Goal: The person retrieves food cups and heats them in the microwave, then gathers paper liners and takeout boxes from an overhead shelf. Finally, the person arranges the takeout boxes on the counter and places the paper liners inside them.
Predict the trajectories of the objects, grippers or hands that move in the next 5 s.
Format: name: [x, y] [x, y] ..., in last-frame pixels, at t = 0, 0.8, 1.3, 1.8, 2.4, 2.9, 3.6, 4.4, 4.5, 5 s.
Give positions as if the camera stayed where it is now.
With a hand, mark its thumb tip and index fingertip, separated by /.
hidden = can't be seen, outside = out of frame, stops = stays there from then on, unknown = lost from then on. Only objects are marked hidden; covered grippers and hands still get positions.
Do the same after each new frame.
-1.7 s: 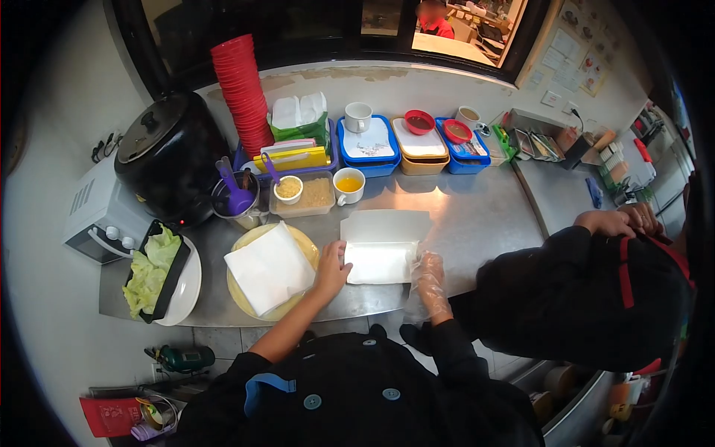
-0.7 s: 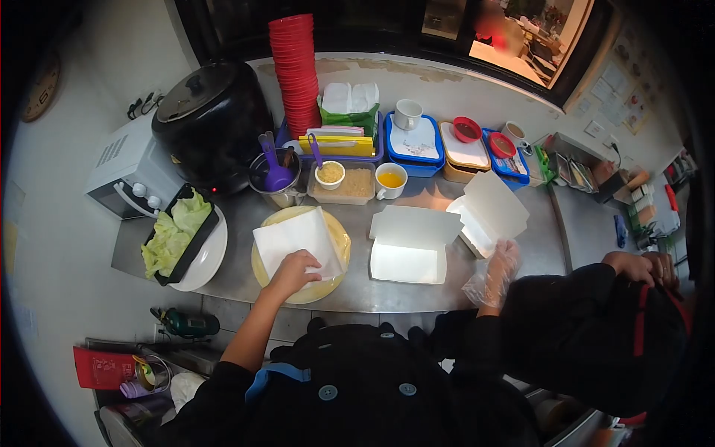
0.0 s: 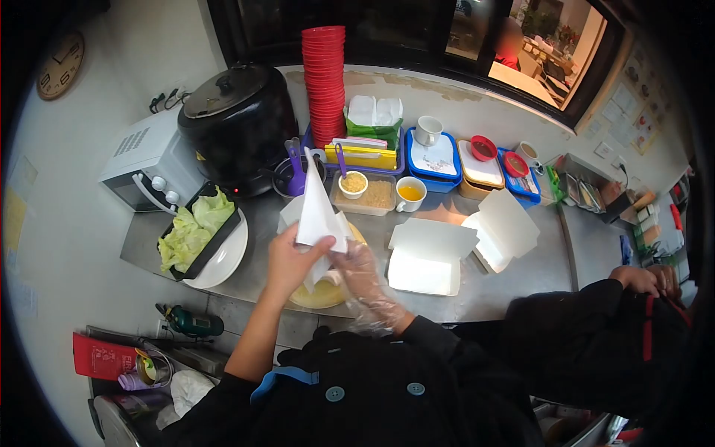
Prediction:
white paper liner: [320, 218] [362, 251] [365, 246] [402, 241] [415, 232] [431, 233] [468, 220] [454, 231] stops
white paper liner: hidden [321, 261] [324, 238] [376, 265] stops
left hand: [327, 243]/[313, 221] [323, 245]/[319, 227] [317, 241]/[305, 230] [362, 220]/[350, 189] [375, 241]/[379, 212] [396, 234]/[388, 227] [448, 225]/[442, 213] [431, 231]/[423, 232] [426, 228]/[419, 231] [446, 208]/[445, 187]
right hand: [330, 255]/[328, 244] [387, 259]/[388, 256] [412, 247]/[417, 255] [453, 230]/[461, 233] [445, 256]/[448, 234] [470, 255]/[482, 247] [489, 226]/[496, 210] [488, 229]/[496, 219] [494, 229]/[496, 220] [466, 239]/[460, 223]

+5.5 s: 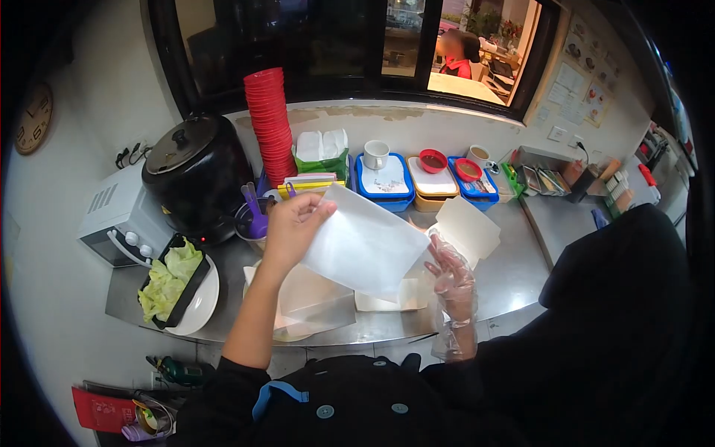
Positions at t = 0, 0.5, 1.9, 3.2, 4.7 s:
white takeout box: [400, 295] [400, 295] [400, 295] [402, 273] [470, 245]
white paper liner: [362, 242] [388, 266] [392, 290] [395, 294] [454, 261]
left hand: [332, 207]/[331, 207] [356, 237]/[355, 234] [367, 300]/[367, 280] [362, 294]/[365, 280] [347, 306]/[351, 298]
right hand: [429, 281]/[433, 254] [430, 272]/[428, 260] [412, 292]/[413, 286] [426, 292]/[427, 282] [471, 286]/[474, 283]

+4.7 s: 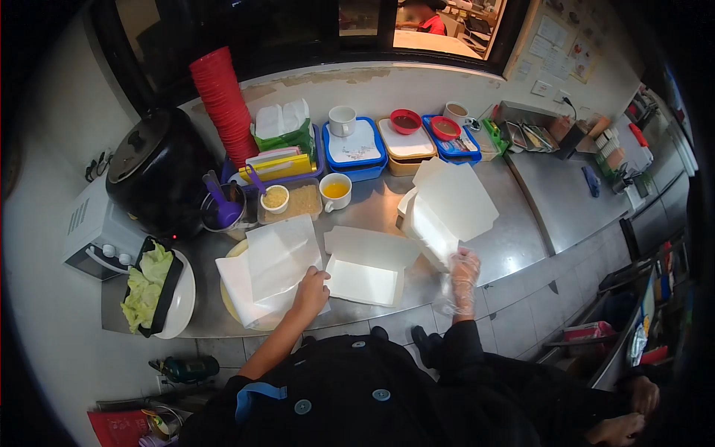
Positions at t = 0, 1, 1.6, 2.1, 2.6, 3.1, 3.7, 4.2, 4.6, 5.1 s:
white paper liner: [433, 231] [452, 225] stops
white paper liner: [284, 257] [284, 257] [286, 263] [296, 234] [319, 238] [330, 258] [325, 268] [325, 283] [331, 271] [333, 274]
left hand: [324, 287]/[327, 278] [334, 267]/[331, 253] [265, 275]/[247, 259] [265, 252]/[261, 232] [312, 245]/[295, 214] [313, 259]/[309, 256] [312, 262]/[305, 267] [316, 272]/[309, 269] unknown
right hand: [457, 254]/[459, 250] [486, 216]/[496, 213] [318, 255]/[323, 242] [340, 245]/[339, 229] [334, 245]/[337, 227] [372, 236]/[383, 203] [380, 253]/[384, 232] [373, 267]/[381, 262] [384, 266]/[391, 253] [383, 283]/[381, 268]

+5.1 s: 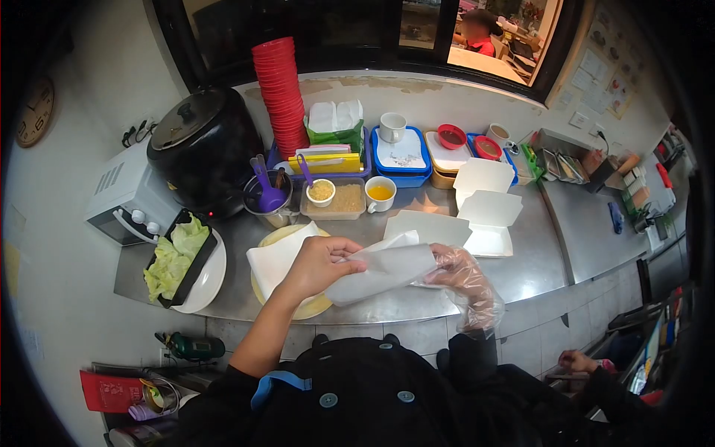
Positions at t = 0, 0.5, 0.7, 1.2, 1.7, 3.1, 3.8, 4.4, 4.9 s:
white paper liner: [380, 269] [386, 267] [386, 267] [383, 254] [387, 253] [425, 228] [440, 241] [418, 264] [418, 267]
left hand: [364, 268]/[363, 254] [358, 265]/[360, 257] [359, 264]/[360, 258] [351, 250]/[356, 245] [385, 236]/[387, 214] [395, 209]/[391, 179] [410, 253]/[422, 222] [399, 270]/[401, 245] [397, 257]/[395, 256]
right hand: [424, 284]/[424, 270] [433, 259]/[437, 263] [433, 261]/[438, 262] [437, 257]/[424, 233] [400, 246]/[400, 241] [466, 249]/[466, 238] [473, 259]/[476, 238] [444, 272]/[440, 262] [445, 272]/[441, 265]

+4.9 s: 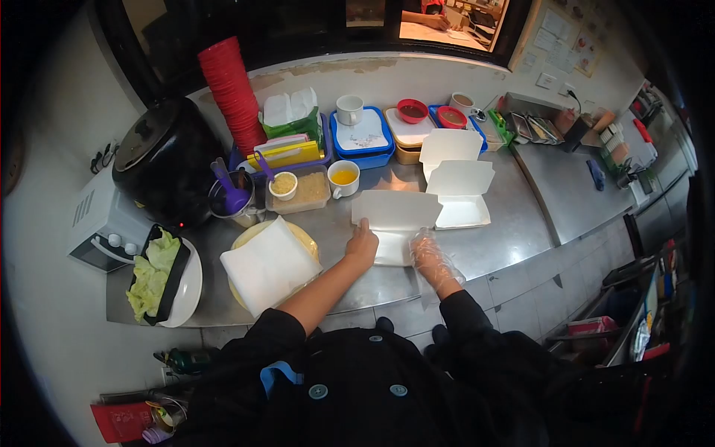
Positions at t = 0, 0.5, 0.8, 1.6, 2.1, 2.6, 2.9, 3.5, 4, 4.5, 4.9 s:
white takeout box: [459, 194] [459, 194] [459, 194] [464, 192] [527, 201] [503, 175] stops
white takeout box: [393, 228] [391, 230] [385, 230] [379, 210] [463, 205] [459, 191] stops
white takeout box: hidden hidden hidden [377, 262] [377, 262] [387, 211] [389, 246] [371, 223] stops
white paper liner: [461, 210] [461, 210] [461, 210] [463, 209] [522, 214] [505, 188] stops
white paper liner: [392, 247] [390, 248] [383, 248] [381, 232] [463, 223] [459, 209] stops
left hand: [369, 239]/[367, 238] [370, 239]/[368, 233] [351, 252]/[347, 232] [336, 227]/[332, 221] [430, 215]/[430, 214] [397, 248]/[409, 220] [389, 288]/[410, 269] [309, 256]/[293, 249] [301, 285]/[296, 271] [286, 280]/[290, 269] [276, 266]/[273, 260]
right hand: [420, 248]/[416, 242] [409, 253]/[410, 241] [420, 257]/[421, 240] [451, 229]/[450, 229] [510, 224]/[509, 227] [486, 212]/[488, 208] [416, 264]/[421, 262] [418, 241]/[425, 243] [385, 247]/[390, 246] [340, 259]/[347, 259] [323, 266]/[329, 263]

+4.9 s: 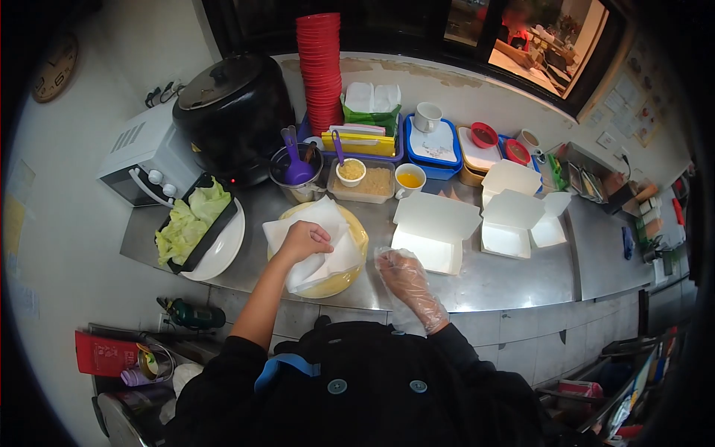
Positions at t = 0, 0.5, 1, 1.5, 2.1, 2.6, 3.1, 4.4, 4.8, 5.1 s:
white paper liner: [311, 242] [309, 244] [308, 243] [309, 243] [317, 240] [347, 188] [402, 195] [390, 209] [394, 212] [411, 239]
left hand: [327, 249]/[325, 241] [336, 268]/[336, 253] [333, 269]/[330, 263] [333, 271]/[331, 264] [317, 231]/[316, 231] [341, 228]/[328, 221] [380, 230]/[377, 215] [343, 193]/[345, 164] [350, 181]/[351, 171] [413, 215]/[424, 186]
right hand: [379, 260]/[385, 259] [375, 265]/[380, 265] [381, 267]/[385, 266] [381, 269]/[386, 267] [368, 269]/[372, 257] [324, 248]/[326, 237] [378, 239]/[377, 239] [447, 196]/[463, 178] [452, 214]/[457, 195] [409, 229]/[417, 206]

